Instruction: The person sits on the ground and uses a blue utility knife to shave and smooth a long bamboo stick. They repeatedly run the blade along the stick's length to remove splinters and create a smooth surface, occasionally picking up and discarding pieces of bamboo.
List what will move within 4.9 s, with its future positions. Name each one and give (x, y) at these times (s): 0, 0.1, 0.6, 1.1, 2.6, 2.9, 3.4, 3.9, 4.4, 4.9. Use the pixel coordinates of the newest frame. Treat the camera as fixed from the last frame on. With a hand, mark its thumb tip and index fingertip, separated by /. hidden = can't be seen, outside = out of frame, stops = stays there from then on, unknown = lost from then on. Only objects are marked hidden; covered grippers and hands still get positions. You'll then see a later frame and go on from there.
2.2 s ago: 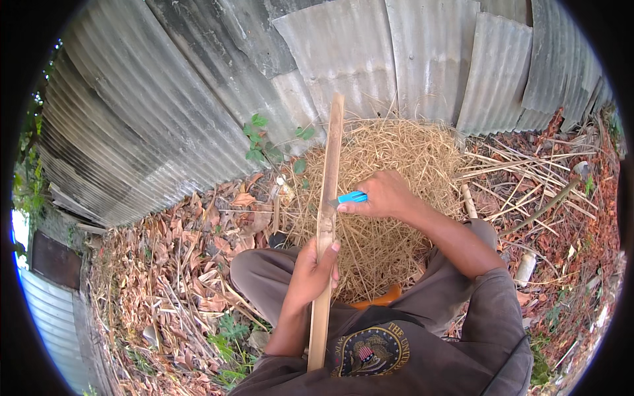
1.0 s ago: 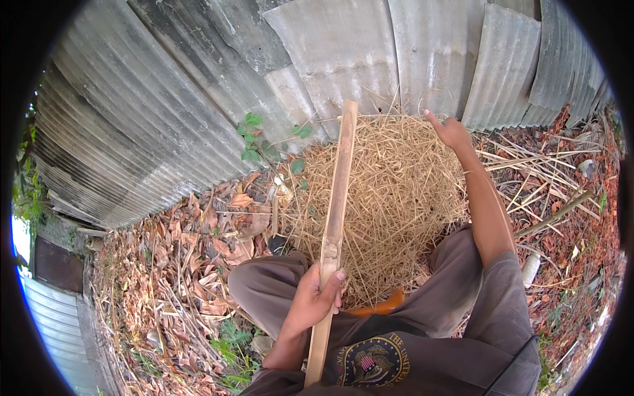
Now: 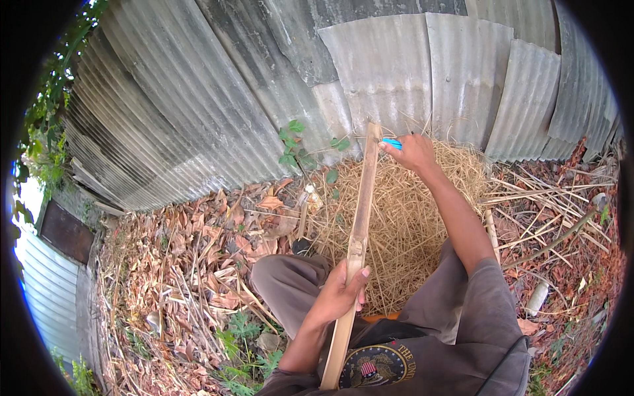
long flat bamboo strip: (358, 246) (367, 253) (379, 228) (383, 238) (346, 241) (374, 255) (377, 228) (387, 232) (392, 248) (368, 230)
blue utility knife: (392, 144) (416, 129) (409, 203) (418, 167) (369, 205) (425, 135) (404, 205) (415, 180) (445, 127) (402, 208)
left hand: (368, 269)/(365, 271) (376, 280)/(373, 282) (387, 250)/(384, 255) (392, 261)/(388, 261) (356, 260)/(351, 262) (380, 281)/(377, 282) (371, 239)/(380, 255) (379, 246)/(388, 266) (381, 274)/(387, 292) (366, 247)/(371, 258)
right hand: (379, 144)/(404, 152) (404, 123)/(421, 143) (399, 213)/(425, 213) (408, 173)/(432, 173) (361, 217)/(387, 202) (412, 130)/(432, 149) (392, 216)/(418, 217) (404, 191)/(428, 188) (432, 120)/(448, 138) (391, 218)/(418, 215)

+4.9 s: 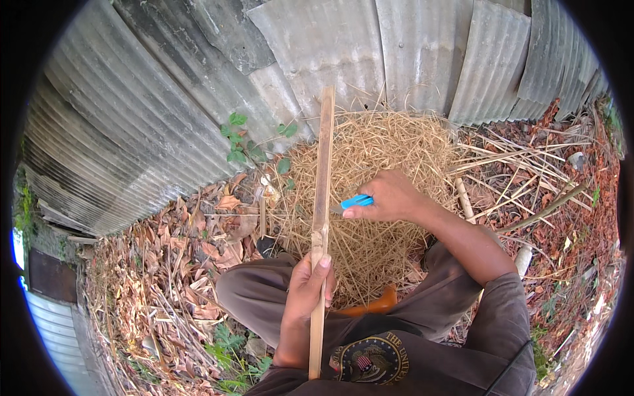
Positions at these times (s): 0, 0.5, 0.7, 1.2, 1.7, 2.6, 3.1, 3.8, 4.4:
long flat bamboo strip: (320, 235) (335, 263) (363, 268) (340, 235) (335, 247) (338, 264) (348, 268) (307, 249) (305, 248)
blue utility knife: (357, 201) (382, 110) (380, 131) (372, 199) (375, 118) (393, 124) (402, 128) (362, 167) (329, 217)
left hand: (321, 256)/(330, 265) (343, 294)/(345, 294) (364, 304)/(362, 302) (348, 263)/(347, 266) (348, 276)/(345, 276) (345, 297)/(343, 296) (350, 316)/(351, 305) (319, 273)/(320, 259) (316, 277)/(299, 255)
right hand: (345, 216)/(377, 205) (362, 105)/(389, 130) (389, 96)/(402, 125) (358, 217)/(388, 209) (358, 126)/(387, 133) (439, 97)/(450, 127) (385, 131)/(402, 142) (346, 177)/(377, 177) (319, 235)/(351, 215)

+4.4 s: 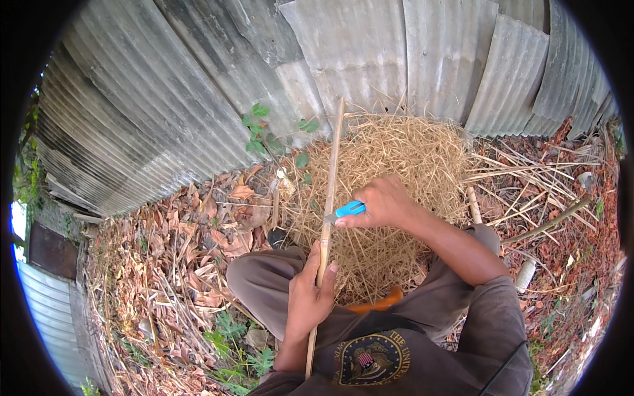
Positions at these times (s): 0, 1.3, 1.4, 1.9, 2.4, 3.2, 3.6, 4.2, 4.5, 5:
long flat bamboo strip: (325, 238) (331, 246) (341, 259) (335, 240) (332, 252) (337, 263) (340, 267) (351, 271) (339, 267) (332, 263)
blue utility knife: (350, 209) (354, 185) (379, 139) (374, 183) (354, 213) (364, 195) (372, 181) (395, 156) (363, 215) (346, 235)
left hand: (334, 266)/(317, 244) (337, 274)/(323, 253) (344, 289)/(333, 265) (335, 274)/(326, 249) (341, 285)/(330, 264) (342, 300)/(331, 275) (342, 307)/(335, 285) (347, 317)/(337, 290) (342, 299)/(340, 274) (334, 286)/(339, 272)
right hand: (340, 226)/(371, 210) (345, 198)/(373, 185) (365, 140)/(392, 153) (359, 197)/(388, 192) (342, 225)/(375, 213) (352, 194)/(388, 197) (359, 186)/(393, 191) (381, 155)/(407, 172) (350, 231)/(381, 224) (339, 254)/(367, 234)

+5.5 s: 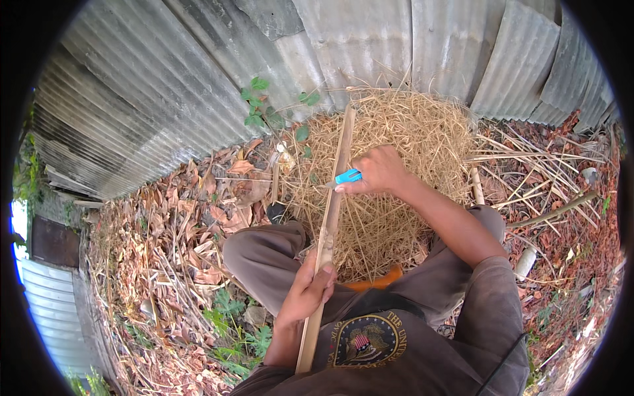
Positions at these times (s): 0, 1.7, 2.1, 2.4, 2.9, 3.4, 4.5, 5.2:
long flat bamboo strip: (326, 242) (323, 236) (332, 244) (321, 239) (329, 235) (324, 223) (329, 239) (328, 232)
blue utility knife: (348, 177) (345, 188) (362, 141) (339, 193) (383, 137) (345, 193) (347, 206) (349, 174)
left hand: (331, 269)/(333, 250) (328, 253)/(331, 234) (332, 261)/(334, 242) (323, 255)/(324, 235) (327, 258)/(336, 238) (327, 243)/(330, 225) (333, 265)/(340, 244) (338, 259)/(339, 237)
right hand: (339, 195)/(369, 176) (333, 197)/(371, 194) (346, 149)/(383, 158) (327, 198)/(365, 189) (364, 136)/(394, 153) (335, 214)/(367, 191) (336, 220)/(372, 205) (338, 190)/(366, 172)

